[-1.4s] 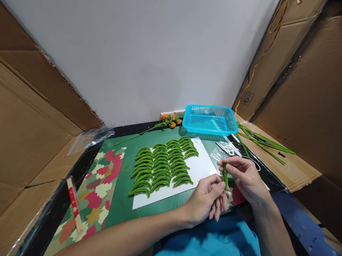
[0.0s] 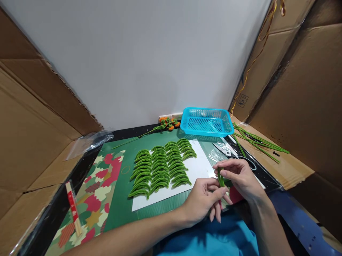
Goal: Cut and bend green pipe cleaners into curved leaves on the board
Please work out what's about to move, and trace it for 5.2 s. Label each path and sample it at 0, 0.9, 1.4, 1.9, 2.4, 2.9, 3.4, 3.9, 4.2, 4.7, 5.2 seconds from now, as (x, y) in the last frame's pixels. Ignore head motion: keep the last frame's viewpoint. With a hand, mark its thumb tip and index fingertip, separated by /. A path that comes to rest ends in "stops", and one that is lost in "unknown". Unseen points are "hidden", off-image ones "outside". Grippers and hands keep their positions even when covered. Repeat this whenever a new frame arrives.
folded green pipe cleaner leaf: (221, 179) (223, 175) (224, 176) (224, 178) (224, 177) (225, 176) (227, 179) (226, 178) (225, 177) (223, 175) (221, 171)
left hand: (230, 188)/(226, 197) (227, 183)/(223, 192) (229, 186)/(228, 197) (228, 187)/(228, 198) (228, 186)/(230, 194) (229, 188)/(231, 197) (230, 190)/(232, 199) (229, 187)/(227, 197) (229, 186)/(226, 196) (226, 184)/(223, 193) (224, 180)/(221, 190)
right hand: (219, 172)/(219, 167) (228, 162)/(224, 162) (226, 166)/(226, 163) (226, 170)/(228, 167) (225, 170)/(228, 167) (231, 163)/(224, 161) (229, 166)/(226, 165) (227, 164)/(226, 163) (227, 163)/(226, 163) (225, 161)/(221, 162) (225, 157)/(218, 163)

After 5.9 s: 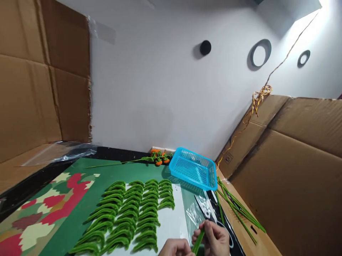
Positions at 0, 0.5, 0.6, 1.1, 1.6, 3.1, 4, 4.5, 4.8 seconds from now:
folded green pipe cleaner leaf: (198, 242) (197, 242) (197, 245) (204, 240) (202, 255) outside (199, 247) (193, 231) (193, 230)
black and white scissors: (208, 213) (208, 213) (208, 213) (208, 213) (208, 213) (208, 213) (218, 223) (226, 230) (222, 230)
right hand: (207, 219)/(199, 229) (204, 220)/(198, 231) (203, 222)/(198, 232) (209, 230)/(206, 222) outside (225, 230)/(226, 229) unknown

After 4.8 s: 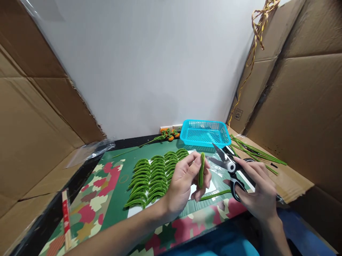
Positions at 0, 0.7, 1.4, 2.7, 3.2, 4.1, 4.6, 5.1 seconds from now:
folded green pipe cleaner leaf: (201, 171) (197, 162) (192, 160) (193, 162) (197, 164) (191, 160) (192, 163) (194, 165)
black and white scissors: (231, 167) (226, 178) (220, 194) hidden hidden (200, 183) (203, 186) (205, 186)
left hand: (201, 157)/(207, 169) (199, 150)/(203, 162) (197, 150)/(194, 166) (199, 153)/(195, 169) (200, 159)/(196, 173) (194, 155)/(188, 163) (196, 159)/(190, 168) (195, 165)/(193, 167)

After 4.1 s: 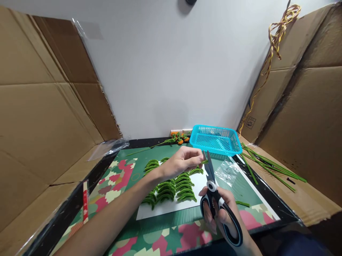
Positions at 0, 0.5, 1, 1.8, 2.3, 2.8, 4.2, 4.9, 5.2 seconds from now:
folded green pipe cleaner leaf: (203, 163) (205, 167) (206, 168) (207, 172) (211, 180) (203, 173) (195, 167) (197, 175) (199, 176)
black and white scissors: (212, 187) (215, 190) (216, 191) hidden hidden (212, 192) (207, 189) (207, 199) (208, 199)
left hand: (207, 159)/(200, 166) (209, 163)/(202, 171) (207, 168)/(204, 170) (206, 173)/(211, 177) (208, 179)/(213, 182) (210, 185)/(212, 182) (206, 182)/(207, 179) (205, 195)/(208, 187) (208, 194)/(210, 187)
right hand: (222, 214)/(200, 195) (230, 222)/(200, 196) (237, 221)/(199, 194) unknown

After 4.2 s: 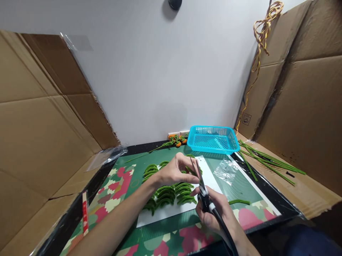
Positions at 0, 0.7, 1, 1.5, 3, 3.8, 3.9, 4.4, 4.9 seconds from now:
folded green pipe cleaner leaf: (190, 171) (192, 178) (194, 179) (196, 177) (220, 191) (223, 193) (223, 193) (238, 220) (240, 224)
black and white scissors: (204, 191) (205, 201) (207, 201) (207, 203) (272, 197) (250, 168) (248, 168) (246, 168) (249, 164)
left hand: (201, 185)/(203, 181) (202, 198)/(205, 189) (204, 197)/(206, 189) (204, 200)/(207, 189) (216, 192)/(222, 194) (218, 182)/(223, 180) (227, 197)/(233, 195) (235, 220)/(244, 208) (236, 232)/(245, 205)
right hand: (204, 219)/(193, 202) (203, 234)/(199, 207) (197, 236)/(201, 219) (195, 229)/(202, 222) (254, 211)/(238, 192) (250, 180)/(245, 162) (249, 181)/(245, 162) (248, 183)/(243, 167) (253, 178)/(249, 163)

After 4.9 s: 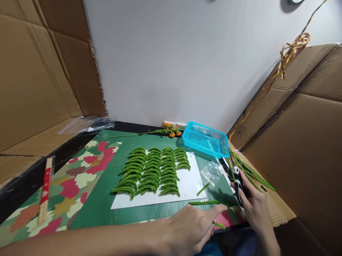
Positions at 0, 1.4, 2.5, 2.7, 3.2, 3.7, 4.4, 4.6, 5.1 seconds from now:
folded green pipe cleaner leaf: (218, 225) (221, 226) (213, 200) (211, 200) (207, 200) (201, 199) (205, 195) (206, 199) (208, 209)
black and white scissors: (236, 171) (225, 177) stops
left hand: (212, 231)/(226, 208) (215, 228)/(212, 236) (219, 205)/(217, 210) (218, 204)/(215, 207) (216, 198)/(214, 205) (213, 194)/(208, 203) (214, 194)/(208, 205) (216, 196)/(211, 209) (222, 204)/(216, 216)
right hand: (238, 185)/(235, 171) (235, 188)/(227, 177) (219, 194)/(216, 198) (217, 192)/(214, 198) (214, 194)/(214, 204) (211, 195)/(213, 208) (210, 195)/(213, 207) (212, 197)/(215, 211) (219, 203)/(220, 218)

